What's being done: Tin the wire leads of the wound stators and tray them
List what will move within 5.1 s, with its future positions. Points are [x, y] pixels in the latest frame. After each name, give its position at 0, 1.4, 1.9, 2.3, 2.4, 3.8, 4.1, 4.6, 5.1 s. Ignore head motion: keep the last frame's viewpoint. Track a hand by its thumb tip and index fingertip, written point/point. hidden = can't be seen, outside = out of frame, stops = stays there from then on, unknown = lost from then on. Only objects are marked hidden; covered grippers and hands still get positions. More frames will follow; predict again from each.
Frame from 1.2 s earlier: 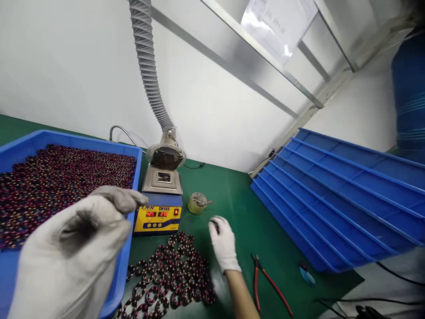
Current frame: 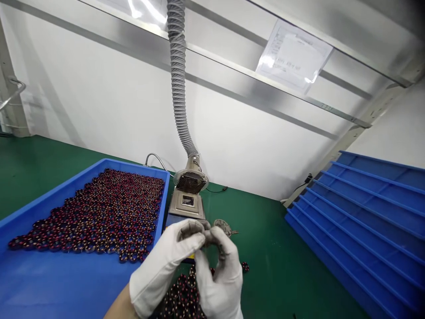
wound stator with red and copper coils: [244, 267] [208, 233] [213, 237] [211, 235] [205, 233] [204, 234] [199, 238] [198, 236] [200, 227]
left hand: [206, 235]/[204, 229] [206, 242]/[209, 224] [207, 240]/[212, 231] [204, 242]/[211, 228] [196, 234]/[203, 233] [204, 245]/[212, 227] [186, 223]/[186, 222] [180, 225]/[179, 218] [184, 230]/[188, 225]
right hand: [207, 249]/[217, 231] [219, 241]/[213, 230] [233, 225]/[226, 222] [209, 233]/[204, 223] [207, 235]/[202, 224] [210, 229]/[202, 222] [204, 234]/[198, 224] [204, 233]/[197, 225] [199, 232]/[206, 226]

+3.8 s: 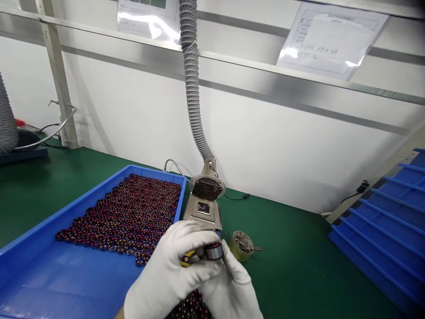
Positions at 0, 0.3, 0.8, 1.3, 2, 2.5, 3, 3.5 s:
wound stator with red and copper coils: [213, 250] [207, 253] [206, 251] [209, 241] [205, 251] [200, 252] stops
left hand: [214, 262]/[223, 242] [192, 234]/[193, 234] [187, 236]/[185, 228] [190, 242]/[193, 237] [202, 237]/[199, 230] [189, 227]/[185, 220] [190, 222]/[187, 210] [192, 226]/[192, 216]
right hand: [221, 244]/[213, 234] [215, 249]/[209, 236] [214, 249]/[208, 237] [208, 247]/[217, 240] [205, 254]/[212, 262] [200, 257]/[204, 262] stops

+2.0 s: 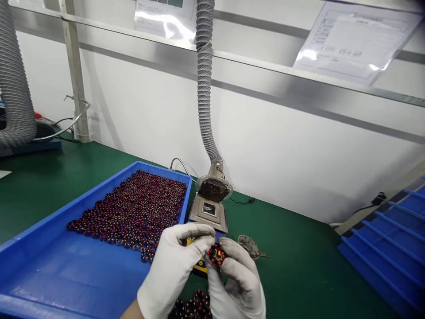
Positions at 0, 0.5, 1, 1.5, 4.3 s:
wound stator with red and copper coils: [217, 254] [212, 254] [214, 251] [213, 252] [213, 197]
left hand: [214, 240]/[211, 232] [201, 228]/[197, 221] [202, 223]/[198, 211] [204, 227]/[204, 217] unknown
right hand: [215, 257]/[223, 266] [210, 259]/[215, 265] [213, 257]/[218, 260] [212, 258]/[216, 263] [207, 197]/[209, 199]

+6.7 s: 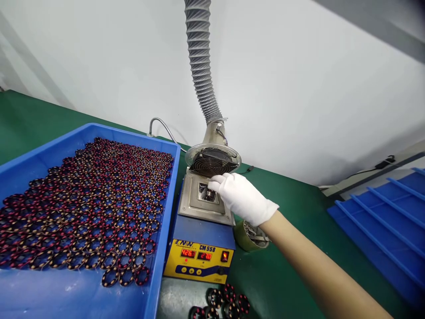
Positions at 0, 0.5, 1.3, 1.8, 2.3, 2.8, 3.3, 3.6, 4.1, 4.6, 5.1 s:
wound stator with red and copper coils: [212, 189] [245, 179] outside hidden hidden hidden hidden hidden hidden hidden hidden
wound stator with red and copper coils: hidden hidden hidden hidden [213, 313] outside hidden hidden hidden hidden hidden
right hand: [220, 189]/[215, 191] [234, 187]/[231, 176] outside [123, 295]/[115, 282] outside outside unknown

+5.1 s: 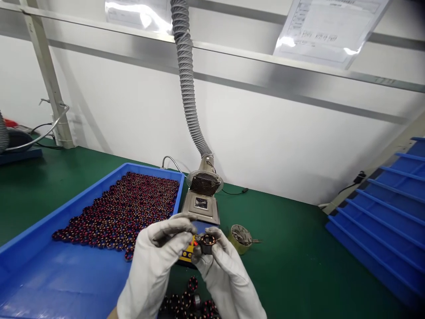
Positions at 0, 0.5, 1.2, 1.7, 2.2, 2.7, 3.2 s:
wound stator with red and copper coils: [207, 243] [215, 242] [212, 250] [212, 252] [215, 244] [213, 249] [207, 251]
left hand: [198, 237]/[193, 222] [199, 238]/[194, 213] [202, 248]/[202, 230] [196, 247]/[201, 233] [196, 234]/[195, 217] [207, 237]/[205, 222] [206, 236]/[205, 227]
right hand: [214, 244]/[210, 231] [223, 242]/[216, 232] [220, 250]/[213, 236] [221, 253]/[215, 236] [209, 251]/[224, 249] [210, 254]/[220, 257] [205, 258]/[211, 259]

